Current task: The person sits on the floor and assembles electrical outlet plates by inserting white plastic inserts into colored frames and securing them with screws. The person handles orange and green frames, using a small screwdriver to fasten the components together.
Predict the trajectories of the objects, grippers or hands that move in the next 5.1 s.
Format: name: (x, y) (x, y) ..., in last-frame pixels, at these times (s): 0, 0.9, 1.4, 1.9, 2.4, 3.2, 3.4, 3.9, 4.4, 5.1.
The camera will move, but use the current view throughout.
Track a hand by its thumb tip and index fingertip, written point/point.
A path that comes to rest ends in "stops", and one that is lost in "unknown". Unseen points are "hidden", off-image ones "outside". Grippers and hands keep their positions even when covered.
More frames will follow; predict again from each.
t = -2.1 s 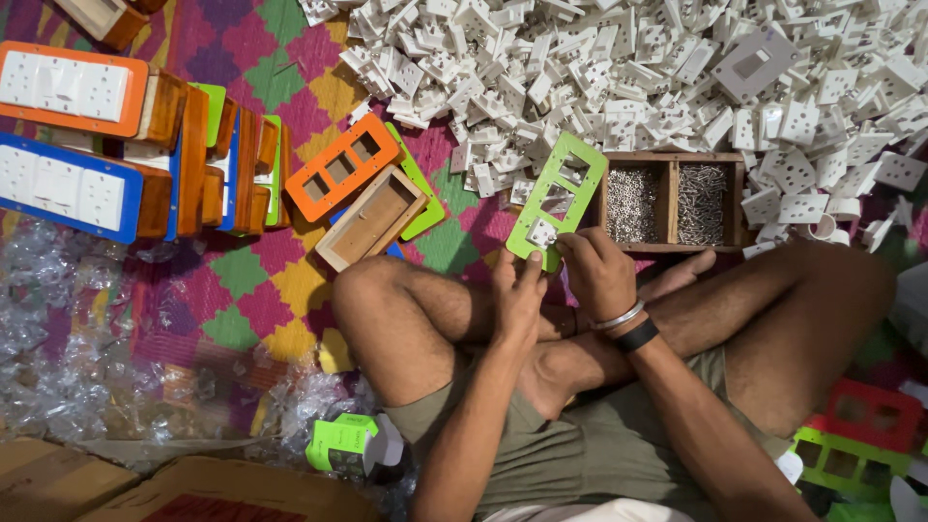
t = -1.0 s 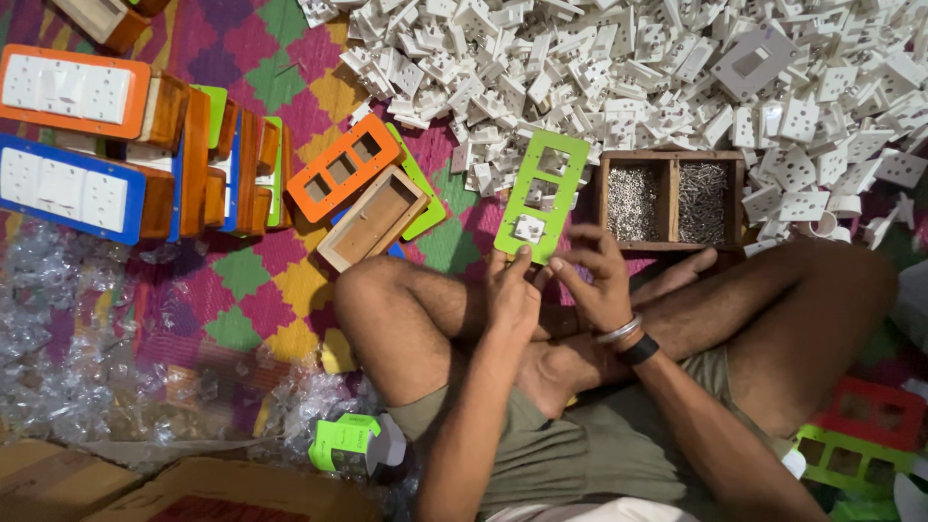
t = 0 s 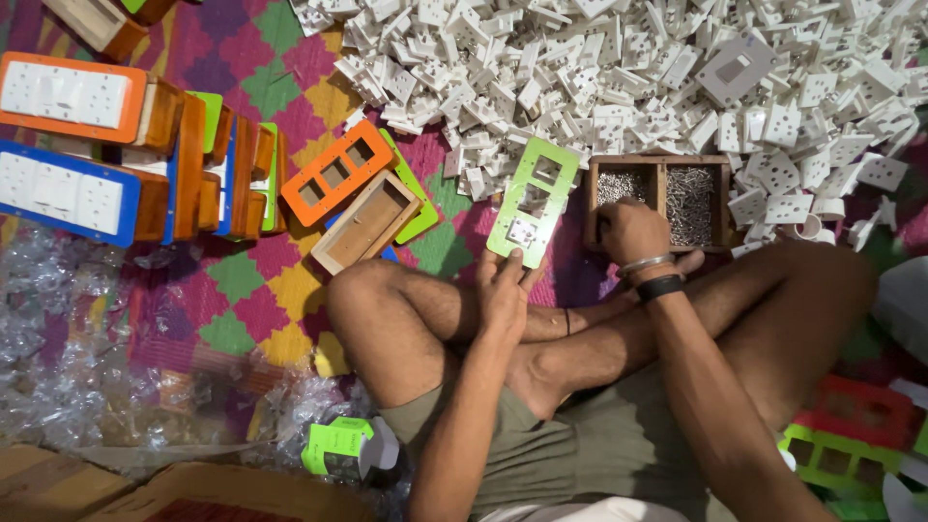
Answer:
green three-slot faceplate with socket: (532, 202) (577, 213) (587, 217) (585, 217) (591, 219) (516, 221) (516, 221) (544, 227) (544, 224) (546, 234)
white switch insert: hidden hidden hidden hidden hidden hidden hidden (564, 212) (536, 238) (531, 247)
left hand: (518, 251)/(510, 233) (549, 264)/(546, 237) (555, 268)/(550, 239) (552, 269)/(551, 239) (556, 273)/(554, 240) (536, 270)/(488, 219) (533, 265)/(483, 220) (529, 278)/(506, 214) (536, 275)/(509, 213) (536, 273)/(505, 218)
right hand: (609, 222)/(601, 215) (572, 245)/(576, 235) (574, 247)/(572, 239) (567, 247)/(574, 241) (575, 235)/(586, 232) (567, 201)/(566, 214) (624, 82)/(628, 75) (576, 221)/(581, 206) (572, 195)/(580, 193) (597, 72)/(631, 30)

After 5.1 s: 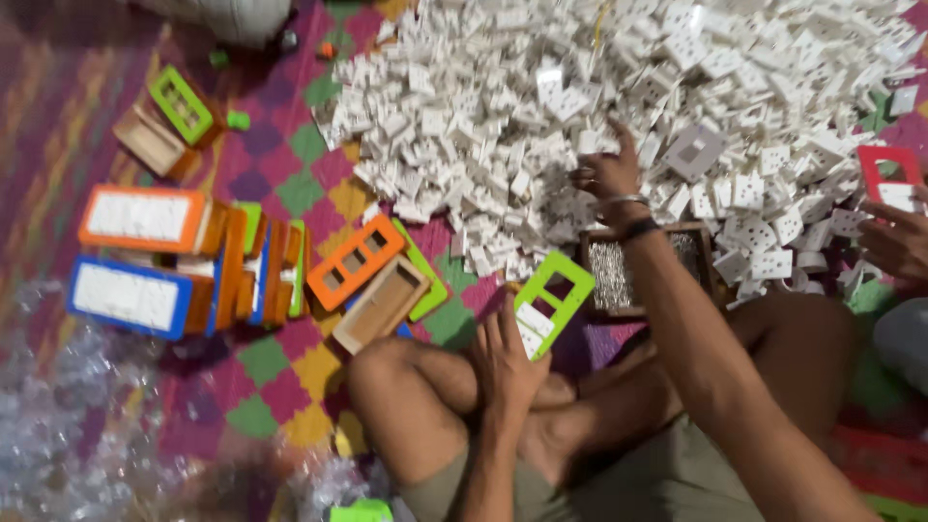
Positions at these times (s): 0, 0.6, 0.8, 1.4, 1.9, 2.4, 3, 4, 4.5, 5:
green three-slot faceplate with socket: (550, 304) (571, 302) (572, 302) (565, 305) (576, 312) (584, 311) (580, 309) (586, 305) (589, 307) (575, 303)
white switch insert: (536, 318) (558, 323) (557, 320) (550, 318) (562, 327) (570, 323) (566, 323) (569, 320) (576, 324) (563, 316)
left hand: (544, 342)/(510, 292) (558, 351)/(531, 295) (562, 350)/(530, 293) (557, 349)/(525, 292) (564, 361)/(542, 297) (572, 346)/(542, 294) (567, 349)/(540, 294) (574, 349)/(543, 292) (583, 359)/(560, 294) (574, 344)/(535, 289)
right hand: (579, 160)/(605, 125) (591, 308)/(598, 300) (593, 310)/(597, 312) (620, 288)/(632, 290) (580, 323)/(581, 307) (671, 267)/(678, 266) (688, 265)/(692, 259) (599, 324)/(605, 324) (602, 322)/(603, 321) (673, 265)/(680, 258)

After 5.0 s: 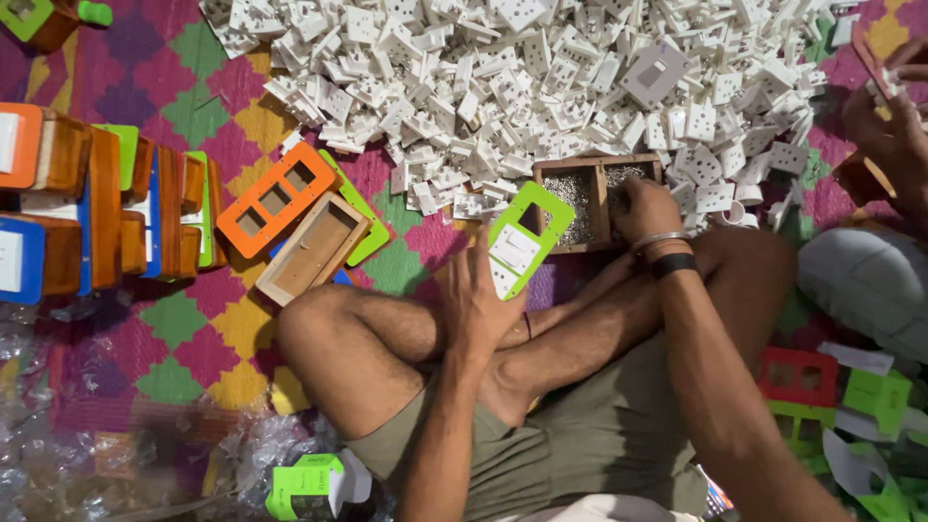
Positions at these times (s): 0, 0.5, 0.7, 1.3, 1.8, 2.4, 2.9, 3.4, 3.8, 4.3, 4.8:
green three-slot faceplate with socket: (523, 239) (529, 242) (538, 243) (541, 247) (540, 245) (527, 242) (530, 245) (531, 246) (540, 250) (552, 256) (557, 266)
white switch insert: (510, 254) (515, 256) (523, 259) (527, 263) (523, 261) (514, 258) (516, 260) (518, 261) (527, 264) (541, 270) (546, 276)
white switch insert: (519, 242) (523, 244) (530, 247) (534, 251) (532, 250) (522, 245) (525, 249) (526, 249) (534, 252) (548, 258) (553, 265)
left hand: (521, 282)/(482, 225) (524, 279)/(491, 227) (524, 291)/(495, 230) (515, 293)/(504, 235) (523, 293)/(499, 236) (520, 281)/(486, 229) (525, 285)/(489, 234) (524, 287)/(491, 234) (526, 299)/(501, 236) (524, 304)/(521, 238) (538, 307)/(529, 240)
right hand: (617, 199)/(623, 191) (611, 209)/(617, 206) (563, 274)/(561, 269) (542, 275)/(543, 272) (539, 274)/(545, 282) (613, 197)/(616, 187) (636, 186)/(628, 178) (622, 218)/(608, 205) (568, 266)/(560, 256) (569, 260)/(568, 247) (560, 251)/(560, 244)

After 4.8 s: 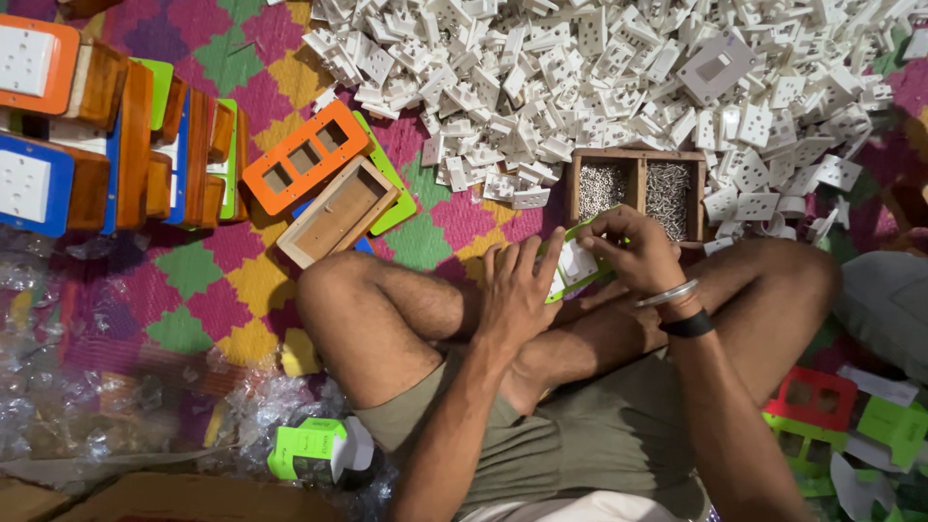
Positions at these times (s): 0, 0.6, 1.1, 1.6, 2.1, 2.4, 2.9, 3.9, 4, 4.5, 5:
green three-slot faceplate with socket: (583, 258) (585, 261) (582, 261) (584, 263) (574, 263) (570, 264) (559, 239) (579, 249) (579, 249) (579, 250) (565, 238)
white switch insert: (571, 267) (574, 272) (570, 271) (572, 273) (563, 271) (561, 272) (541, 251) (561, 265) (560, 266) (562, 268) (547, 254)
white switch insert: (580, 257) (584, 263) (581, 263) (582, 264) (573, 263) (572, 264) (553, 241) hidden hidden hidden (557, 242)
left hand: (557, 297)/(559, 228) (559, 300)/(555, 233) (557, 302)/(551, 233) (559, 305)/(553, 237) (552, 300)/(546, 235) (550, 302)/(544, 236) (544, 278)/(517, 216) (534, 297)/(540, 226) (533, 295)/(542, 225) (535, 292)/(544, 228) (555, 283)/(520, 221)
right hand: (587, 243)/(588, 236) (588, 254)/(599, 222) (583, 251)/(590, 223) (580, 252)/(588, 225) (571, 253)/(583, 223) (565, 251)/(582, 221) (646, 198)/(654, 195) (571, 257)/(565, 246) (572, 257)/(569, 245) (567, 255)/(573, 244) (599, 243)/(608, 244)

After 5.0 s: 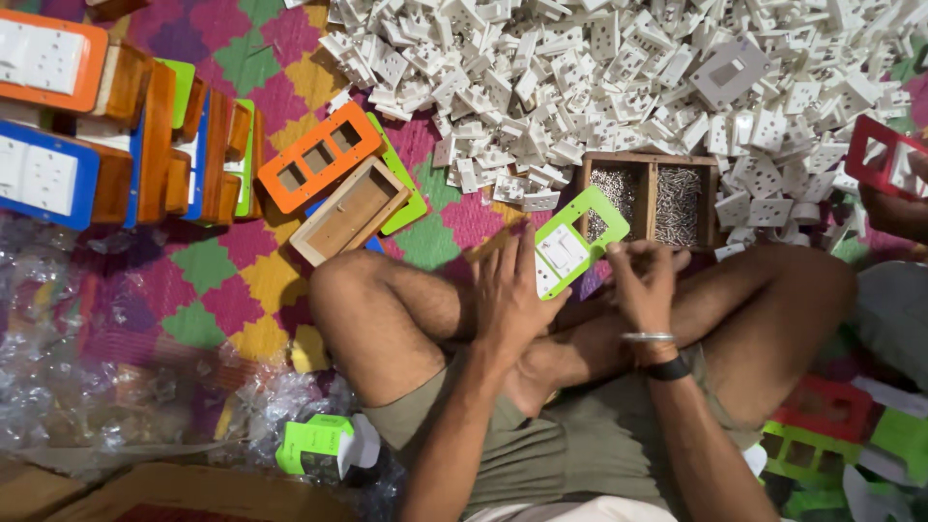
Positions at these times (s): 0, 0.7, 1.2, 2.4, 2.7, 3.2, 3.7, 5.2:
green three-slot faceplate with socket: (574, 241) (563, 267) (561, 270) (540, 235) (519, 226) stops
white switch insert: (557, 257) (555, 276) (553, 281) (534, 245) (515, 234) (521, 235) stops
white switch insert: (567, 245) (562, 264) (560, 268) (541, 229) (521, 219) stops
left hand: (564, 286)/(530, 223) (535, 266)/(532, 260) (534, 269)/(532, 266) (520, 264)/(532, 227) (481, 245)/(518, 232) (483, 240)/(525, 228) (485, 242)/(524, 231) (481, 244)/(510, 238)
right hand: (609, 247)/(618, 248) (588, 263)/(580, 262) (586, 265)/(581, 257) (611, 197)/(612, 206) (590, 222)/(591, 219) (591, 223)/(593, 218) (558, 227)/(551, 230) (548, 235)/(551, 227)

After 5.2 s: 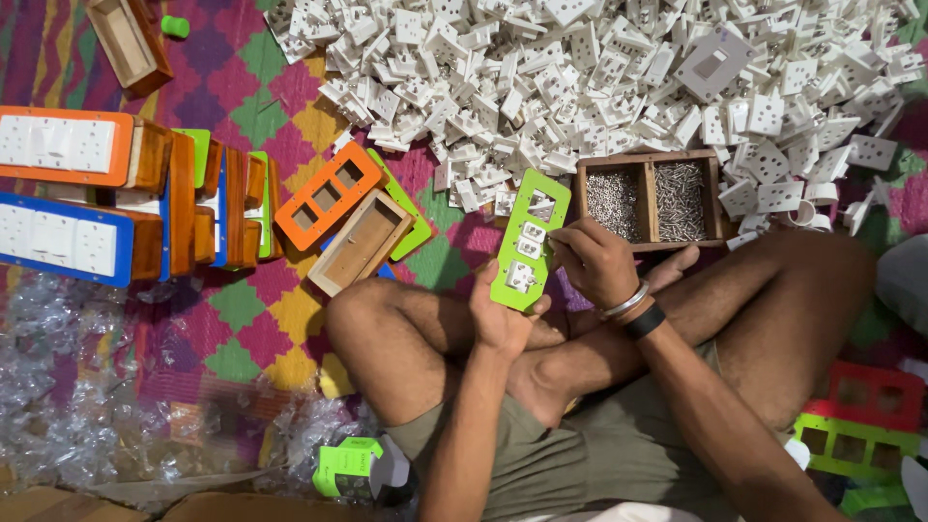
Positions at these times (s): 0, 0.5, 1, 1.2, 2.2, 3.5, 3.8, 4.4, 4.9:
right hand: (554, 244)/(556, 236) (549, 243)/(560, 237) (544, 253)/(552, 222) (539, 272)/(541, 230) (552, 243)/(566, 242) (566, 242)/(562, 240) (569, 238)/(562, 242) (559, 255)/(560, 250) (560, 247)/(559, 238)

